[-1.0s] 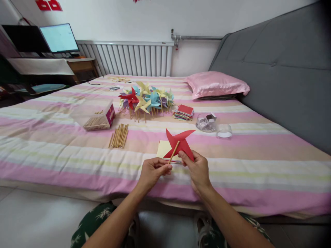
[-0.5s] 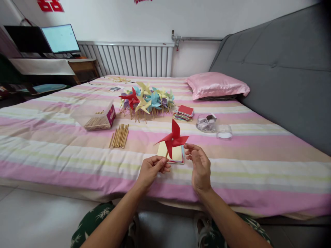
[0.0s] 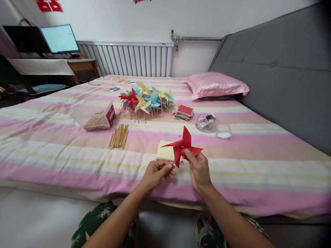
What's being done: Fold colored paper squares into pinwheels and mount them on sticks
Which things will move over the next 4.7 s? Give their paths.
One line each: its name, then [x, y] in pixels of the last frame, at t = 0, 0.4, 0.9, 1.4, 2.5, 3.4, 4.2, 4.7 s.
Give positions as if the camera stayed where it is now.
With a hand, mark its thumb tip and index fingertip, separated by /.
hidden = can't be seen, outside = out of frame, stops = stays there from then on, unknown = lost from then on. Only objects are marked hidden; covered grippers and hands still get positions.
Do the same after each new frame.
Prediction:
red paper pinwheel on a stick: [183, 147] [185, 150] [186, 150] [174, 142] [174, 141] [163, 135] [175, 141] [177, 136]
left hand: [175, 164]/[175, 169] [176, 167]/[175, 171] [178, 173]/[178, 174] [173, 165]/[172, 165] [172, 163]/[172, 164] [166, 157]/[166, 158] [174, 166]/[173, 166] [175, 167]/[174, 164]
right hand: [186, 149]/[183, 151] [185, 150]/[184, 149] [185, 150]/[186, 150] [178, 154]/[176, 153] [181, 154]/[182, 158] [173, 157]/[176, 154] [170, 160]/[167, 160] [173, 157]/[172, 158]

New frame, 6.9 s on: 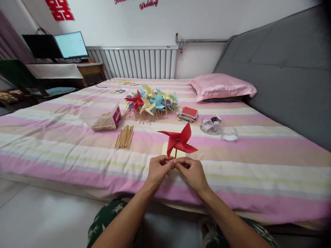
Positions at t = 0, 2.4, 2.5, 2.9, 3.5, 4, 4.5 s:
red paper pinwheel on a stick: [178, 141] [133, 105] stops
left hand: [178, 160]/[176, 161] [131, 120]/[129, 119] [131, 119]/[129, 119] [126, 124]/[125, 128] [161, 151]/[162, 148] [173, 161]/[170, 150] [171, 161]/[169, 151]
right hand: [174, 162]/[172, 165] [183, 163]/[182, 161] [183, 163]/[182, 161] [183, 164]/[182, 161] [187, 163]/[185, 159] [180, 161]/[178, 153] [178, 164]/[178, 154]

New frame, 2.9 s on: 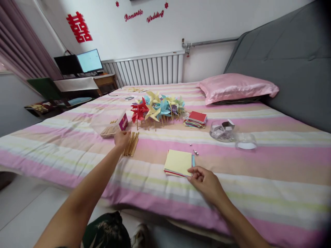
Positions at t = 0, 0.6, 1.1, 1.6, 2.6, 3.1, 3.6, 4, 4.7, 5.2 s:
left hand: [131, 131]/[131, 135] [165, 160]/[166, 157] [178, 172]/[175, 160] [176, 172]/[174, 161] [175, 172]/[175, 162] [176, 172]/[175, 162] [175, 172]/[175, 162] [176, 172]/[175, 162] [176, 172]/[174, 162] [174, 171]/[174, 160]
right hand: [190, 177]/[189, 173] [193, 175]/[192, 171] [186, 173]/[184, 163] [183, 176]/[184, 164] [187, 176]/[184, 165] [188, 176]/[184, 166] [187, 175]/[184, 165] [186, 175]/[184, 166] [186, 174]/[184, 169] [188, 175]/[185, 169]

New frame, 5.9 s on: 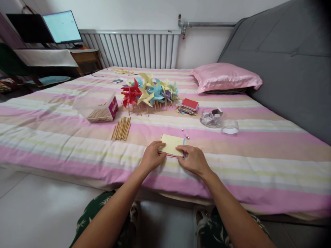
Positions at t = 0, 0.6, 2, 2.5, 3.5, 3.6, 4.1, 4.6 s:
yellow paper square with diagonal slits: [172, 145] [172, 145] [172, 145] [172, 144] [172, 140] [173, 139] [178, 138] [191, 128]
left hand: [163, 153]/[166, 145] [164, 151]/[166, 145] [158, 149]/[160, 149] [161, 147]/[161, 148] [162, 149]/[164, 144] [166, 150]/[167, 144] [179, 162]/[177, 157] [176, 155]/[176, 153]
right hand: [179, 156]/[176, 149] [179, 155]/[176, 150] [179, 154]/[176, 151] [178, 154]/[176, 152] [182, 146]/[179, 149] [183, 146]/[180, 149] [185, 143]/[183, 145] [201, 134]/[199, 134]

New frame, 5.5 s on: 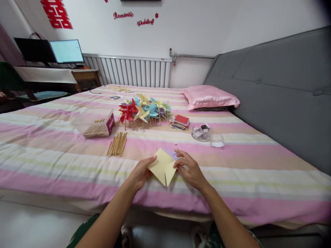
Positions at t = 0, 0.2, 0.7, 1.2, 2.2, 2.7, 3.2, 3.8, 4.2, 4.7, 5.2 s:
left hand: [158, 157]/[161, 158] [162, 162]/[163, 161] [164, 160]/[166, 162] [165, 162]/[165, 163] [165, 164]/[166, 165] [168, 166]/[169, 167] [170, 167]/[172, 170] [171, 170]/[172, 170] [170, 168]/[169, 167] [170, 166]/[169, 164] [171, 168]/[170, 167]
right hand: [179, 165]/[174, 168] [180, 164]/[175, 166] [181, 163]/[177, 165] [182, 159]/[180, 153] [174, 176]/[172, 176] [172, 171]/[173, 177] [172, 171]/[175, 178] [171, 171]/[175, 178] [171, 171]/[175, 168] [172, 167]/[178, 153] [173, 167]/[177, 153]

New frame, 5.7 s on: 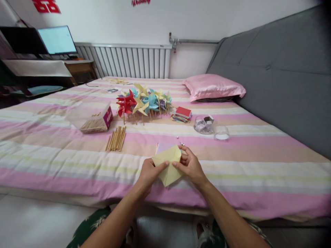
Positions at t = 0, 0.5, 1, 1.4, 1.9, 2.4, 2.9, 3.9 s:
right hand: [173, 162]/[177, 148] [172, 162]/[172, 163] [174, 164]/[175, 166] [175, 165]/[176, 166] [174, 165]/[174, 160] [176, 162]/[180, 143] [182, 154]/[187, 142] [174, 163]/[172, 159]

